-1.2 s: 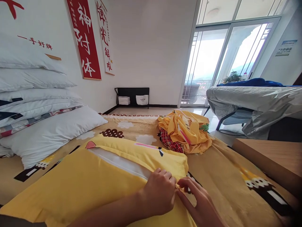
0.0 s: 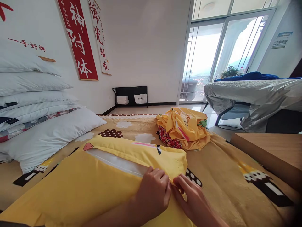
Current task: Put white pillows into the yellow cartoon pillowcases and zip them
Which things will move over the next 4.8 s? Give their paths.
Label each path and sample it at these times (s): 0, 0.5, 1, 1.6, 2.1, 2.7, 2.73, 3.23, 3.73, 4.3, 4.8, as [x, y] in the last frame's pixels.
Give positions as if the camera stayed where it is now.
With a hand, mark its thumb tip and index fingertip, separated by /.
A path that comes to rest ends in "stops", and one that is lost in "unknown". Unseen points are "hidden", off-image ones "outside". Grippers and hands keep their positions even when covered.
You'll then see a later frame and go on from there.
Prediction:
pillow in yellow cartoon pillowcase: [109, 186] [115, 183] [117, 182] [116, 172] [111, 174] [114, 169] [114, 169] [112, 172] [115, 172] [121, 170] [122, 157]
left hand: [166, 181]/[166, 187] [134, 166]/[136, 172] [116, 158]/[116, 166] [111, 143]/[112, 149] [124, 147]/[124, 153] [97, 148]/[99, 153] [94, 149]/[96, 153] [75, 157]/[77, 159] [79, 154]/[82, 153] [70, 158]/[72, 160] [56, 137]/[58, 146]

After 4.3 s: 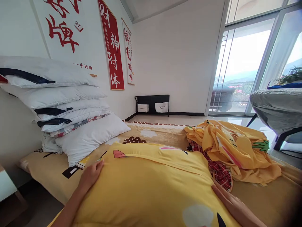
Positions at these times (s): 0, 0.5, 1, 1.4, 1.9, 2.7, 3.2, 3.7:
pillow in yellow cartoon pillowcase: [151, 186] [151, 170] [148, 174] [147, 172] [150, 176] [149, 182] [149, 188] [157, 146]
left hand: [105, 161]/[106, 163] [97, 139]/[97, 147] [115, 132]/[115, 127] [129, 147]/[129, 147] [111, 142]/[111, 136] [130, 145]/[129, 146] unknown

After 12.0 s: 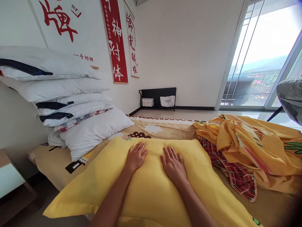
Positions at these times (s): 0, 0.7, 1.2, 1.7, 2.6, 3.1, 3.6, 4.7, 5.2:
pillow in yellow cartoon pillowcase: [153, 178] [158, 179] [158, 179] [158, 179] [153, 177] [153, 178] [155, 176] hidden [158, 160]
left hand: [147, 147]/[145, 142] [117, 155]/[117, 147] [115, 154]/[115, 147] [116, 154]/[115, 147] [77, 192]/[79, 192] [70, 184]/[70, 175] [144, 158]/[145, 146] unknown

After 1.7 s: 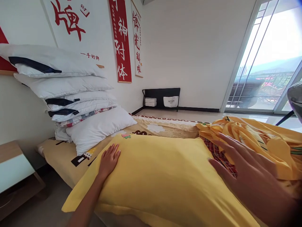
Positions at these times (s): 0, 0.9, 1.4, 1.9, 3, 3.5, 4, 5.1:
pillow in yellow cartoon pillowcase: [158, 177] [154, 175] [154, 176] [156, 174] hidden [160, 158] [168, 167] [182, 191]
left hand: [119, 151]/[118, 145] [81, 185]/[83, 185] [75, 176]/[76, 169] [146, 156]/[147, 144] unknown
right hand: [194, 155]/[196, 137] [166, 162]/[166, 151] [191, 196]/[191, 175] [207, 190]/[210, 167] unknown

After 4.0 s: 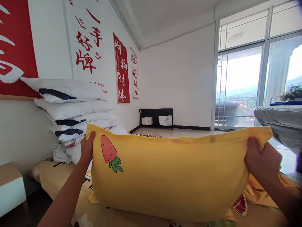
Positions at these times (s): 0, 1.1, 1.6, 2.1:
pillow in yellow cartoon pillowcase: [168, 177] [185, 200] [169, 192] [178, 192]
left hand: [96, 131]/[95, 136] [97, 138]/[93, 138] [75, 123]/[77, 129] [83, 125]/[83, 134]
right hand: [250, 140]/[252, 147] [249, 147]/[260, 156] [252, 146]/[249, 147] [244, 131]/[246, 133]

